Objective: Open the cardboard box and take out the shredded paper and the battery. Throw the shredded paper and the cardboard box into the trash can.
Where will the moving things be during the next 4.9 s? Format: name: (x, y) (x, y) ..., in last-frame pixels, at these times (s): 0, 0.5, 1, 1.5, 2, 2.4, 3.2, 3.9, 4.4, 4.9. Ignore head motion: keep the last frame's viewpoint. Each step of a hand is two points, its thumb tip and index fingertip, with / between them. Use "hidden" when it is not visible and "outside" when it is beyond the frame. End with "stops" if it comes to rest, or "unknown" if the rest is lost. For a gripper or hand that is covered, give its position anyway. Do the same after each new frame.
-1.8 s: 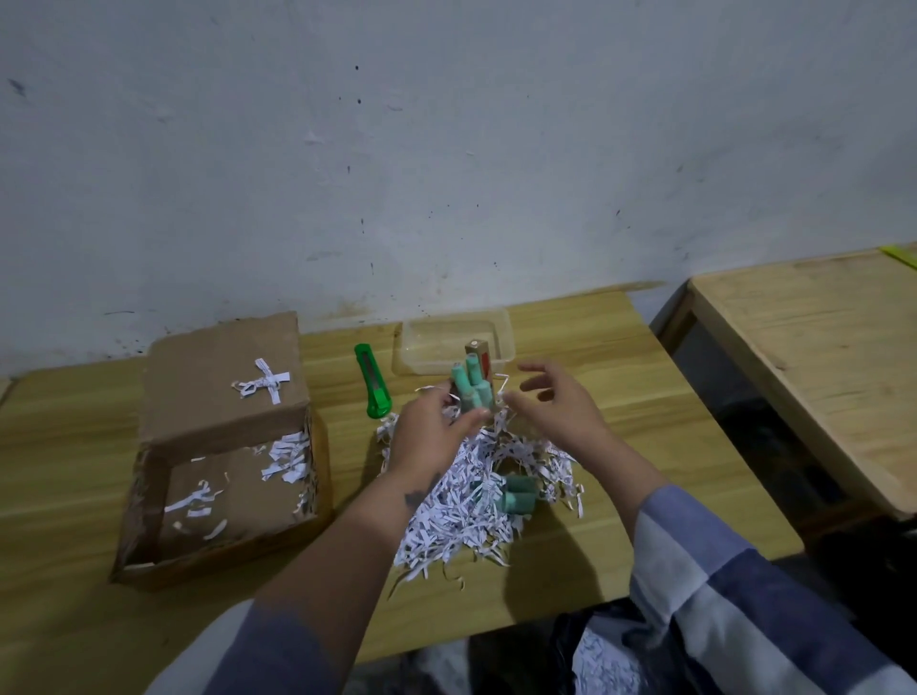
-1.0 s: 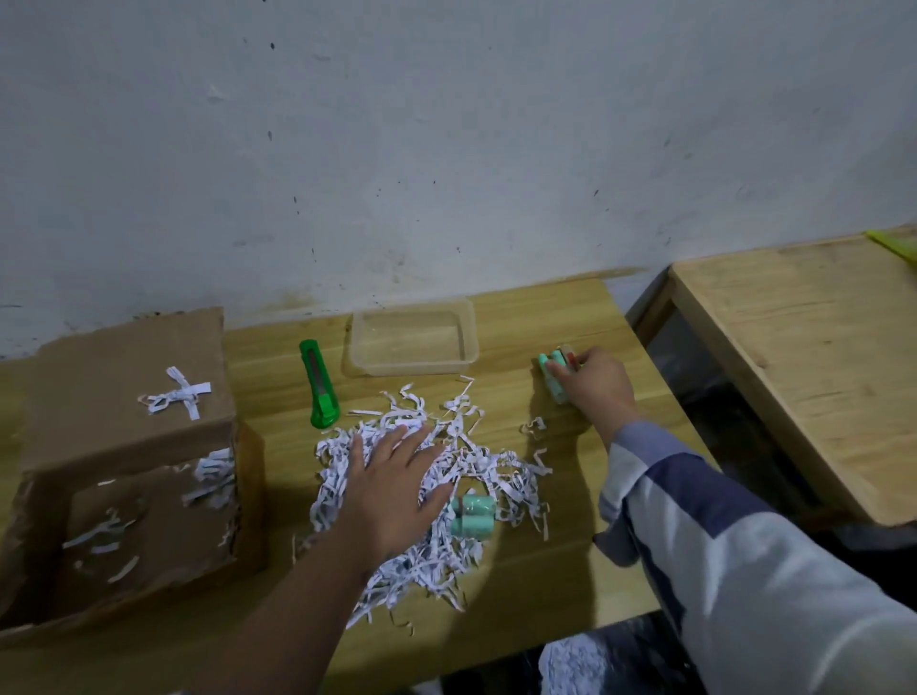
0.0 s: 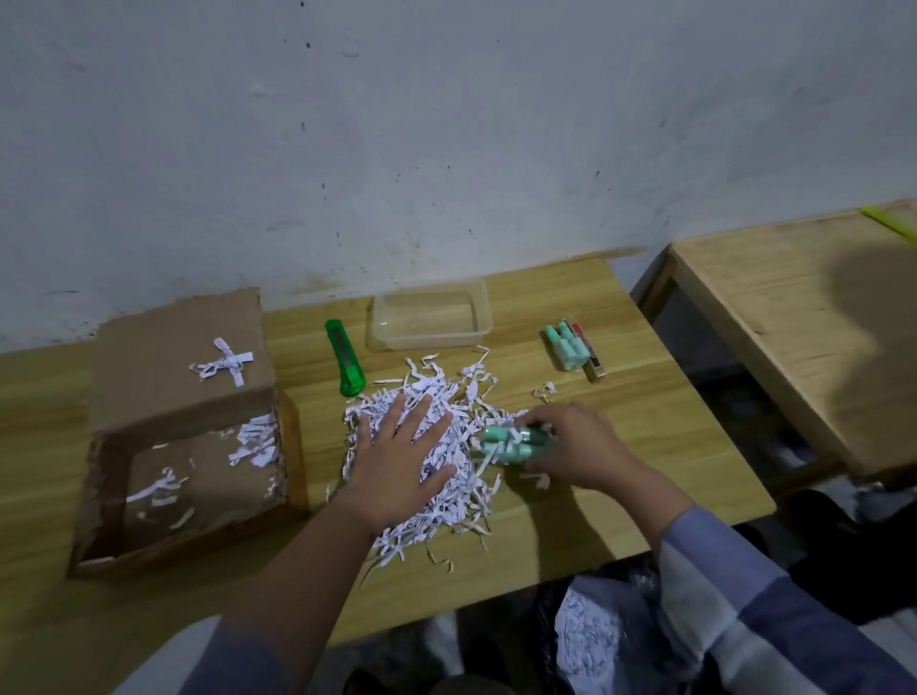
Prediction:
pile of white shredded paper: (427, 461) (427, 461) (427, 461) (427, 461) (427, 461) (433, 459) (480, 432) (731, 550) (645, 655) (588, 653)
mint green battery bundle: (513, 444) (497, 400) (495, 414) (577, 361) (541, 347) stops
left hand: (457, 462)/(449, 406) (480, 413)/(474, 376) (474, 393)/(475, 394) (457, 428)/(446, 398) (466, 423)/(449, 384) (445, 530)/(407, 412) (479, 453)/(475, 374) (758, 638)/(802, 544) outside/(747, 635) (725, 652)/(738, 616)
right hand: (524, 461)/(514, 421) (499, 427)/(500, 388) (502, 435)/(499, 387) (582, 371)/(602, 355) (536, 354)/(559, 334) (458, 477)/(481, 394) (494, 423)/(499, 374) (797, 639)/(831, 579) outside/(785, 652) (776, 655)/(759, 605)

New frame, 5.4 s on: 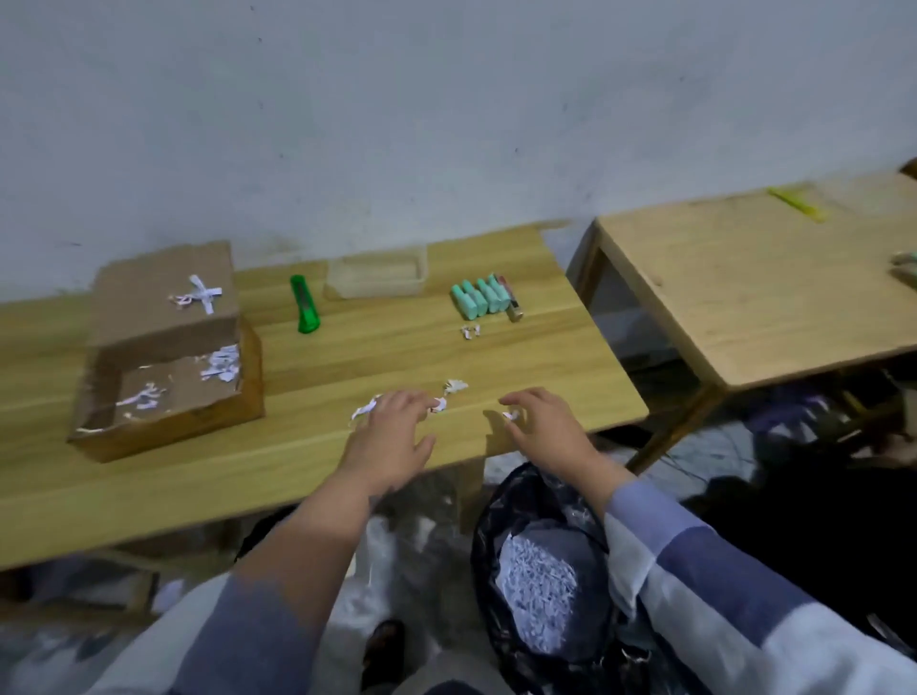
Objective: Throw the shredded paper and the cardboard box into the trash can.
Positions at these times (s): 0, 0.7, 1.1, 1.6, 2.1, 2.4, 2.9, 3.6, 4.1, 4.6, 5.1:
open brown cardboard box: (169, 355) (169, 355) (169, 355) (169, 355) (169, 355) (169, 355) (169, 355) (169, 355) (169, 355) (149, 358) (184, 353)
small white paper scraps: (423, 403) (386, 370) (434, 367) (482, 372) (476, 399) (532, 433) hidden hidden hidden hidden hidden
left hand: (433, 433)/(438, 398) (388, 387)/(376, 350) (436, 381)/(431, 346) (450, 375)/(462, 347) (445, 380)/(452, 349) (442, 380)/(450, 348) (443, 383)/(449, 352) (446, 394)/(454, 372) (258, 403)/(263, 376) (86, 402)/(66, 363) (93, 368)/(88, 328)
right hand: (505, 422)/(500, 400) (410, 359)/(429, 320) (465, 380)/(469, 365) (465, 401)/(496, 357) (469, 389)/(481, 401) (531, 427)/(540, 442) (572, 477)/(604, 471) (588, 468)/(585, 491) (340, 380)/(357, 395) (153, 360)/(166, 348) (233, 338)/(218, 295)

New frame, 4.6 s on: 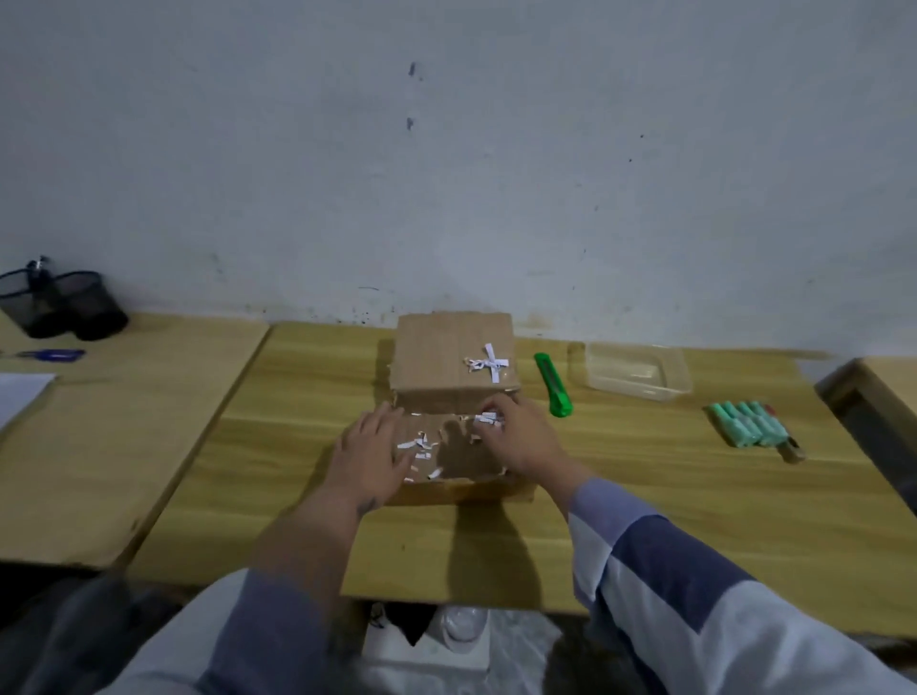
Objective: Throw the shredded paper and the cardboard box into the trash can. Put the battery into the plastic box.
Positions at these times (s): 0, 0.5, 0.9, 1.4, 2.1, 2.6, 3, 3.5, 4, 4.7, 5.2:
open brown cardboard box: (456, 413) (460, 411) (558, 424) (814, 571) outside outside outside outside outside hidden hidden
mint green and red battery bundle: (765, 426) (765, 426) (765, 426) (765, 426) (765, 426) (765, 426) (765, 426) (765, 426) (765, 426) (747, 416) (688, 342)
mint green battery bundle: (735, 424) (735, 424) (735, 424) (735, 424) (735, 424) (735, 424) (735, 424) (735, 424) (735, 424) (729, 420) (678, 353)
left hand: (414, 445)/(398, 401) (406, 408)/(404, 369) (497, 407)/(503, 366) (755, 533)/(772, 483) outside outside outside (805, 589)/(796, 564) (633, 400)/(625, 370) (616, 375)/(586, 354) (614, 374)/(583, 348)
right hand: (478, 422)/(482, 411) (523, 412)/(512, 366) (627, 449)/(626, 398) outside outside outside outside outside/(914, 621) (765, 457)/(777, 440) (725, 429)/(747, 404) (683, 371)/(682, 340)

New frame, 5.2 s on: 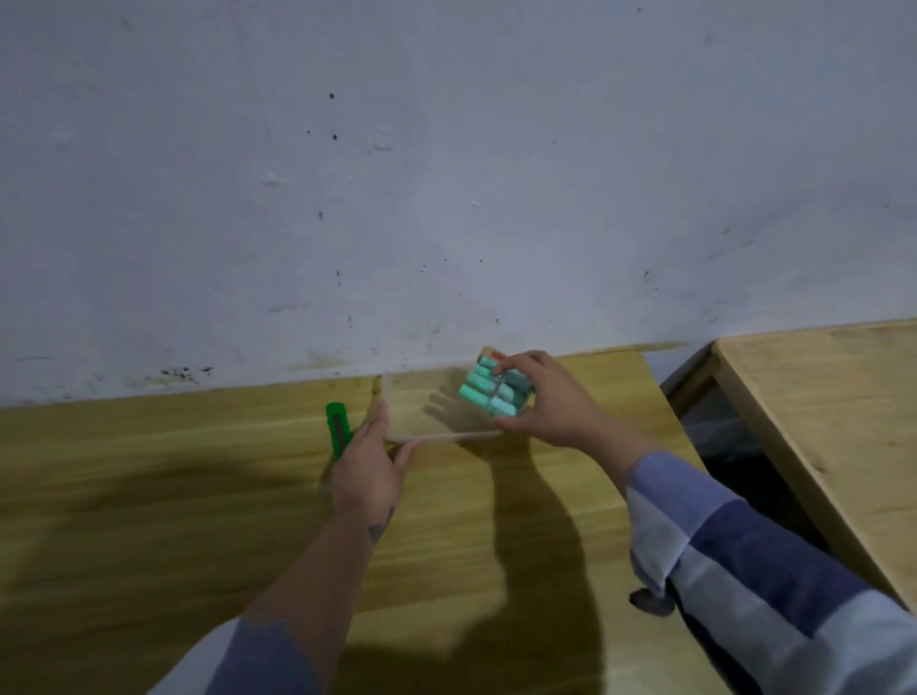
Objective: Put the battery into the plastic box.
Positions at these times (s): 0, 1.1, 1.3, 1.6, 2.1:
mint green and red battery bundle: (504, 374) (416, 386) stops
mint green battery bundle: (490, 396) (417, 415) stops
left hand: (415, 433)/(379, 395) (395, 435)/(371, 398) stops
right hand: (493, 424)/(494, 375) (436, 385)/(441, 384) (434, 406)/(438, 401) (439, 414)/(443, 411) (453, 381)/(456, 380)

